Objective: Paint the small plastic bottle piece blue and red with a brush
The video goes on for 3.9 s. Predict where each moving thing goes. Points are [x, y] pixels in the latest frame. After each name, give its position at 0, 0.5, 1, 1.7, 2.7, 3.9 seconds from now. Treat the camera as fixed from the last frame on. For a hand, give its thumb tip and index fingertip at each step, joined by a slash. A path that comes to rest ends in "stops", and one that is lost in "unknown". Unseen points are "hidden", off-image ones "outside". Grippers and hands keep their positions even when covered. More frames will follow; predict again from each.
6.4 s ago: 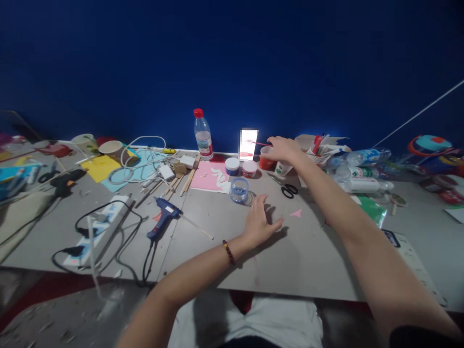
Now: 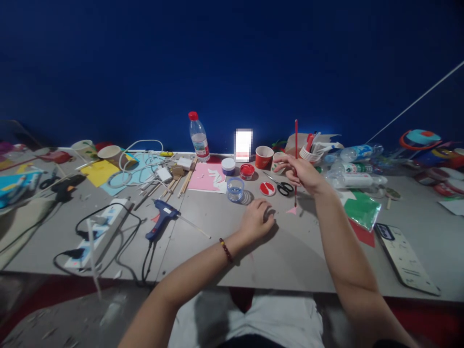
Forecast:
long red paintbrush: [296, 166] [308, 159] [302, 174] [298, 189] [315, 181] [301, 158]
left hand: [271, 215]/[273, 209] [271, 218]/[273, 211] [272, 218]/[272, 204] [272, 217]/[272, 202] [273, 216]/[270, 201] [217, 188]/[221, 180]
right hand: [281, 152]/[274, 162] [297, 152]/[288, 168] [285, 169]/[283, 180] [280, 183]/[276, 191] [294, 173]/[290, 186] [274, 159]/[270, 158]

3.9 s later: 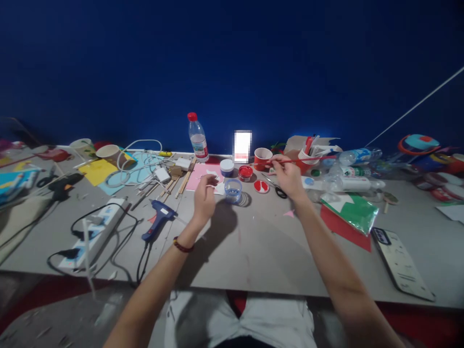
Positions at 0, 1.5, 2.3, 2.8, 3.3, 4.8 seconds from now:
long red paintbrush: [299, 160] [265, 156] [264, 154] [265, 154] [265, 155] [301, 158]
left hand: [214, 189]/[218, 181] [226, 191]/[232, 185] [232, 194]/[233, 185] [232, 193]/[233, 187] [230, 192]/[231, 187] [228, 190]/[233, 189]
right hand: [272, 161]/[268, 160] [256, 161]/[250, 164] [255, 161]/[251, 165] [256, 161]/[251, 165] [256, 161]/[251, 166] [288, 156]/[286, 160]

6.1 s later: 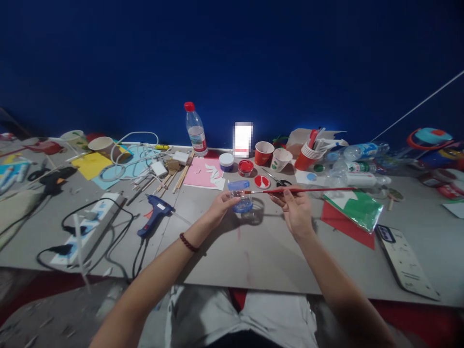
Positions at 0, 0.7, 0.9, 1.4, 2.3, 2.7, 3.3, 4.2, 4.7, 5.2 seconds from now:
long red paintbrush: [294, 190] [294, 190] [294, 189] [307, 186] [303, 197] [313, 196] [317, 217] [321, 204] [304, 234] [305, 228]
right hand: [286, 189]/[285, 190] [286, 189]/[286, 189] [287, 189]/[287, 189] [293, 186]/[293, 187] [280, 195]/[279, 195] [285, 193]/[283, 192] [273, 206]/[269, 202] [281, 198]/[279, 195] [265, 213]/[259, 209] [267, 211]/[260, 208]

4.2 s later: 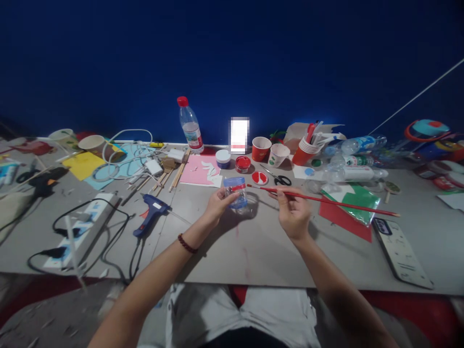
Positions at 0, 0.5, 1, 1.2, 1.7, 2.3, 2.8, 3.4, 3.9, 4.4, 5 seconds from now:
long red paintbrush: [319, 199] [302, 230] [303, 224] [311, 221] [308, 224] [290, 247] [291, 238] [306, 222] [315, 212] [321, 205] [309, 217]
left hand: [242, 193]/[240, 190] [243, 196]/[235, 191] [243, 198]/[236, 191] [244, 196]/[236, 190] [243, 195]/[235, 189] [243, 197]/[235, 191] [242, 198]/[234, 190] [242, 193]/[236, 187] [243, 196]/[243, 191] [240, 196]/[242, 193] [241, 199]/[231, 193]
right hand: [278, 194]/[276, 192] [263, 210]/[256, 206] [264, 208]/[257, 205] [267, 206]/[262, 202] [267, 205]/[262, 200] [252, 219]/[247, 212] [256, 214]/[251, 207] [269, 203]/[264, 199] [274, 203]/[272, 199] [282, 199]/[282, 196] [268, 208]/[266, 203]

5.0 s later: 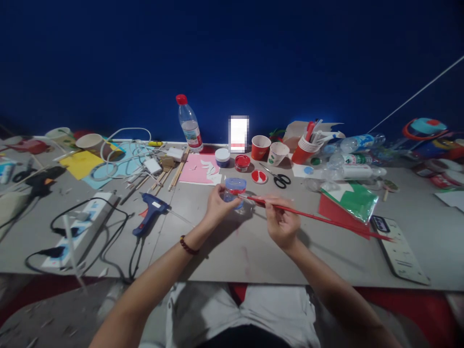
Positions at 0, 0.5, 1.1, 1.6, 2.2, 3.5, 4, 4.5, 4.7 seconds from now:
long red paintbrush: [309, 215] [303, 225] [301, 221] [309, 221] [317, 217] [322, 233] [317, 237] [324, 220] [319, 209]
left hand: [241, 198]/[231, 192] [242, 199]/[231, 192] [243, 198]/[232, 190] [243, 197]/[234, 190] [241, 194]/[234, 185] [239, 195]/[240, 189] stops
right hand: [268, 206]/[266, 201] [262, 208]/[257, 205] [264, 209]/[261, 205] [267, 208]/[263, 204] [272, 205]/[270, 201] [273, 208]/[268, 203] [268, 213]/[264, 208] [274, 205]/[271, 202] [276, 202]/[276, 197]

